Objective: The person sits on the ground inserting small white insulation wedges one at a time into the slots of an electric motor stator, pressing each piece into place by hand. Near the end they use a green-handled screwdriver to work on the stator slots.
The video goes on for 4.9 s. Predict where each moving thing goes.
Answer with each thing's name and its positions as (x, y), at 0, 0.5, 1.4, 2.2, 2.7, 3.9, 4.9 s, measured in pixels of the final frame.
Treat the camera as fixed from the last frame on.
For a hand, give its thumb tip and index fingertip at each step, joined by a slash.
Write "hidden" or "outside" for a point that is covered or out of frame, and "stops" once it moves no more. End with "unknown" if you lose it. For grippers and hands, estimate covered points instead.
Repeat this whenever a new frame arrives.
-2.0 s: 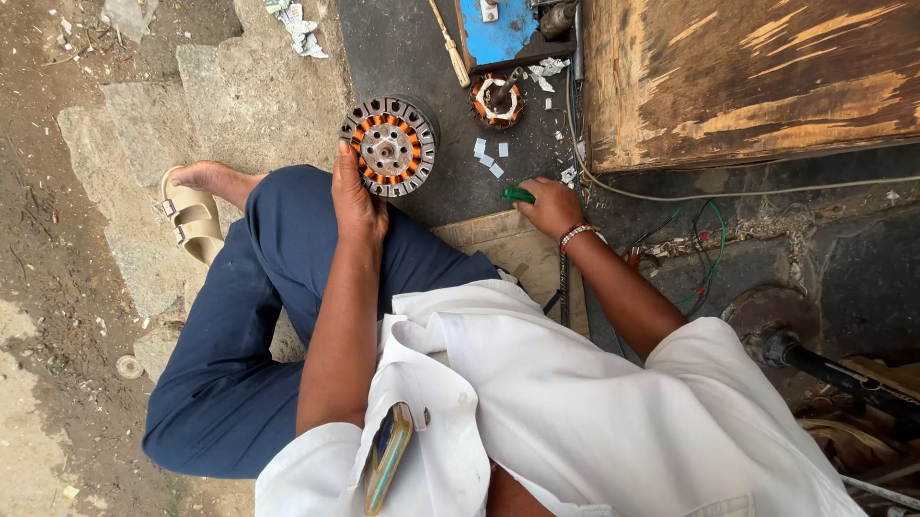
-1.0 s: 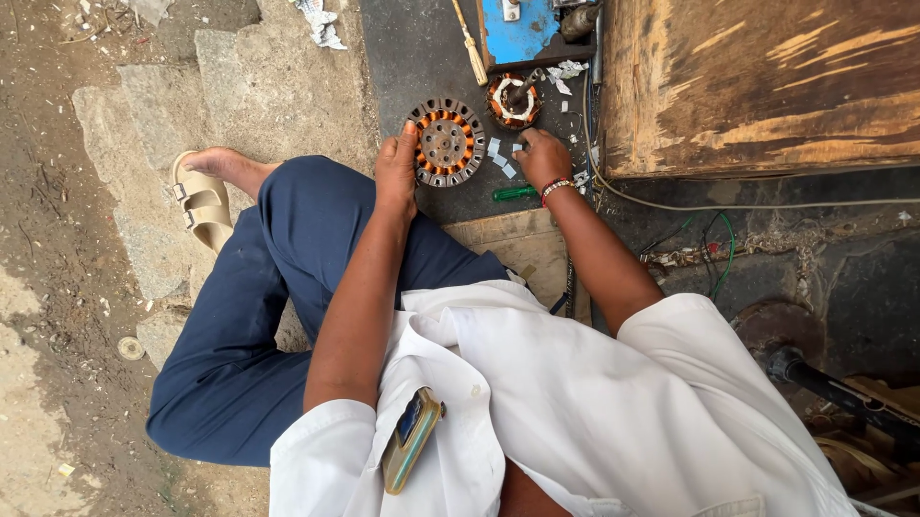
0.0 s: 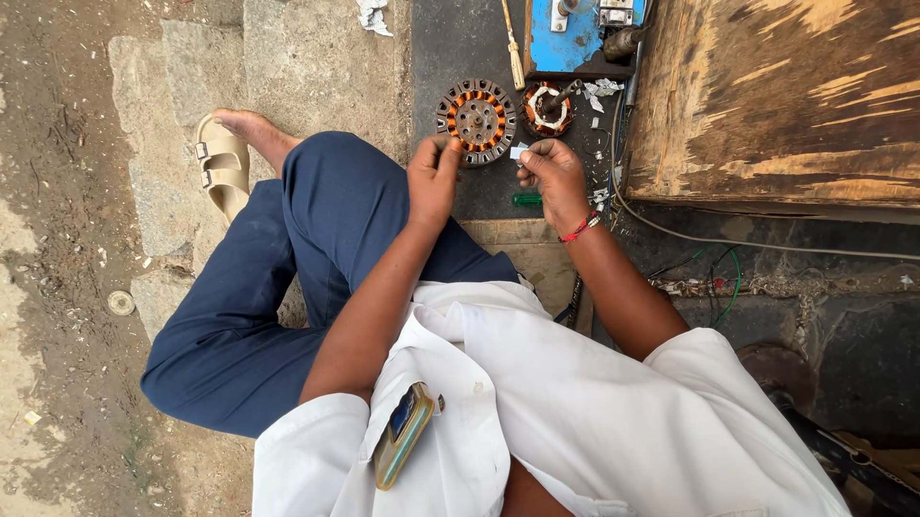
small white insulation wedge: (519, 151) (480, 174) (479, 183) (476, 184) (479, 178) stops
left hand: (457, 137)/(461, 140) (470, 177)/(474, 177) (472, 180)/(473, 189) (470, 183)/(474, 185) (472, 175)/(468, 178) (478, 177)/(475, 175) (481, 181)/(476, 181)
right hand: (526, 153)/(529, 153) (488, 174)/(489, 172) (486, 195)/(490, 183) (482, 177)/(480, 176) (483, 170)/(481, 170) (488, 189)/(490, 181) (483, 190)/(491, 182)

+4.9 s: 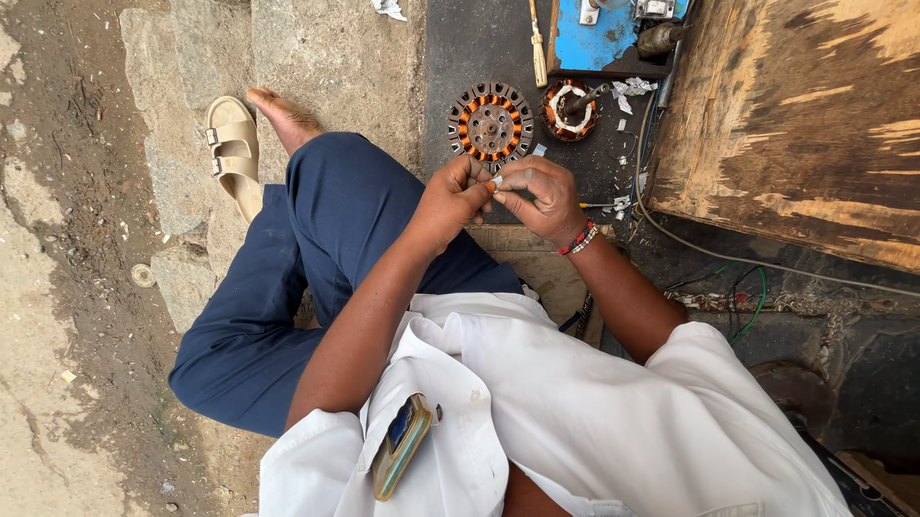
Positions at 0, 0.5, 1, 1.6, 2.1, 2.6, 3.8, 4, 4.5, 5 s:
small white insulation wedge: (497, 180) (504, 183) (498, 182) (494, 185) (491, 184) (490, 193) (492, 193) (492, 198) (495, 204) (502, 195)
left hand: (495, 184)/(489, 183) (495, 188)/(491, 183) (489, 183)/(491, 182) (489, 184)/(489, 182) (483, 184)/(481, 184) (484, 188)/(483, 188) (490, 199)/(487, 193) (490, 203)/(488, 197) (491, 206)/(488, 205) (497, 197)/(495, 194)
right hand: (496, 195)/(505, 187) (500, 195)/(505, 176) (498, 194)/(504, 175) (493, 196)/(497, 179) (500, 185)/(491, 171) (497, 187)/(494, 184) (500, 197)/(497, 189) (501, 200)/(496, 193) (502, 208)/(498, 202) (507, 200)/(502, 194)

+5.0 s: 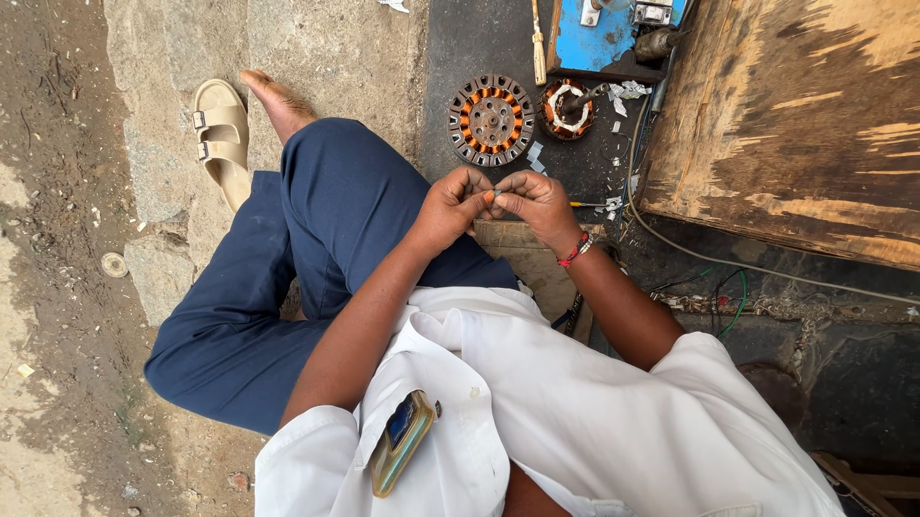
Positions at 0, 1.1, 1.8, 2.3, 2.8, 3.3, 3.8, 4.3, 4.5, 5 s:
small white insulation wedge: (496, 192) (484, 207) (487, 199) (550, 106) (532, 100) stops
left hand: (490, 194)/(489, 191) (477, 197)/(477, 197) (482, 189)/(488, 185) (476, 167)/(481, 168) (478, 161)/(485, 163) (477, 157)/(483, 151) stops
right hand: (501, 197)/(496, 191) (489, 216)/(484, 203) (494, 205)/(492, 194) (550, 106)/(552, 101) (541, 104)/(539, 92) stops

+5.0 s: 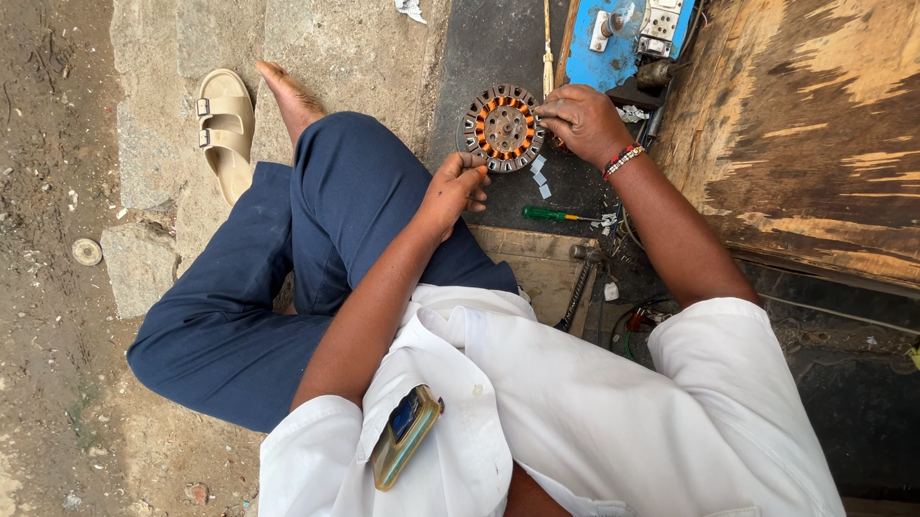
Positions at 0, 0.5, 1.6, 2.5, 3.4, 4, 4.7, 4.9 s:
right hand: (538, 123)/(536, 111) (538, 124)/(539, 113) (534, 122)/(534, 113) (541, 133)/(538, 103) (536, 121)/(532, 117) (557, 127)/(537, 106) (555, 134)/(529, 110) (553, 135)/(527, 111)

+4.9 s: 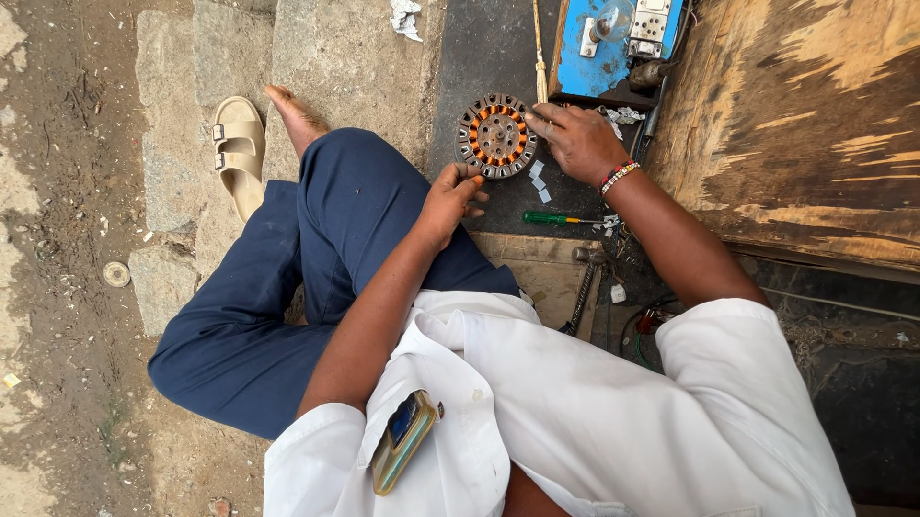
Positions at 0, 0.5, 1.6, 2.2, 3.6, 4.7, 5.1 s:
small white insulation wedge: (543, 195) (543, 195) (538, 185) (493, 206) stops
left hand: (479, 175)/(483, 169) (474, 177)/(479, 171) (471, 187)/(478, 187) (486, 200)/(485, 207) stops
right hand: (552, 141)/(525, 118) (558, 169)/(557, 156) (537, 185)/(543, 184) (499, 210)/(500, 205) (503, 200)/(501, 199) stops

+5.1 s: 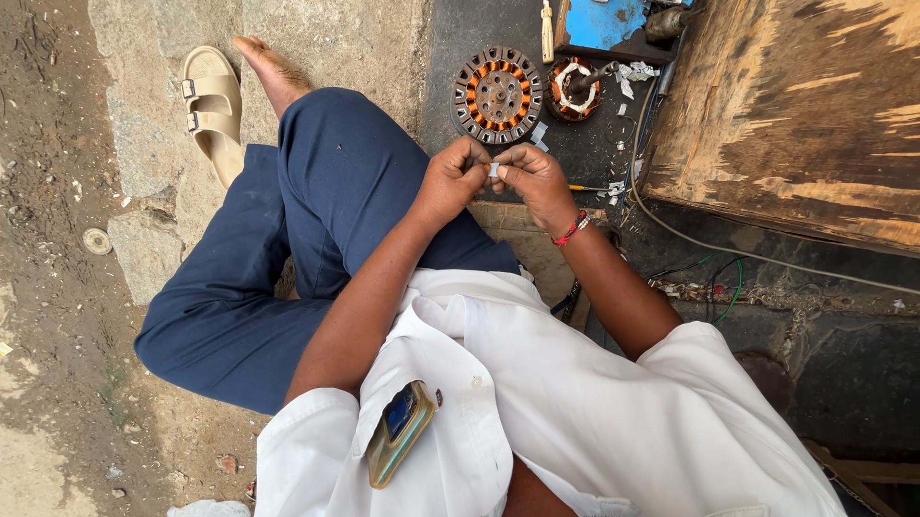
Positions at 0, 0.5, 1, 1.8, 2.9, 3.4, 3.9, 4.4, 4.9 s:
small white insulation wedge: (494, 169) (494, 166) (494, 169) (490, 170) (496, 162) (496, 164) (501, 159) (523, 126) (489, 65)
left hand: (486, 166)/(485, 167) (490, 167)/(489, 162) (486, 171)/(485, 168) (483, 169)/(479, 164) (494, 170)/(493, 166) (494, 167)/(489, 165) (495, 166)/(492, 163) (487, 141)/(486, 133) (472, 121)/(472, 107)
right hand: (503, 168)/(498, 162) (501, 168)/(499, 160) (501, 170)/(499, 163) (492, 181)/(489, 160) (502, 168)/(499, 158) (502, 165)/(499, 159) (507, 162)/(502, 156) (531, 129)/(526, 120) (492, 65)/(491, 57)

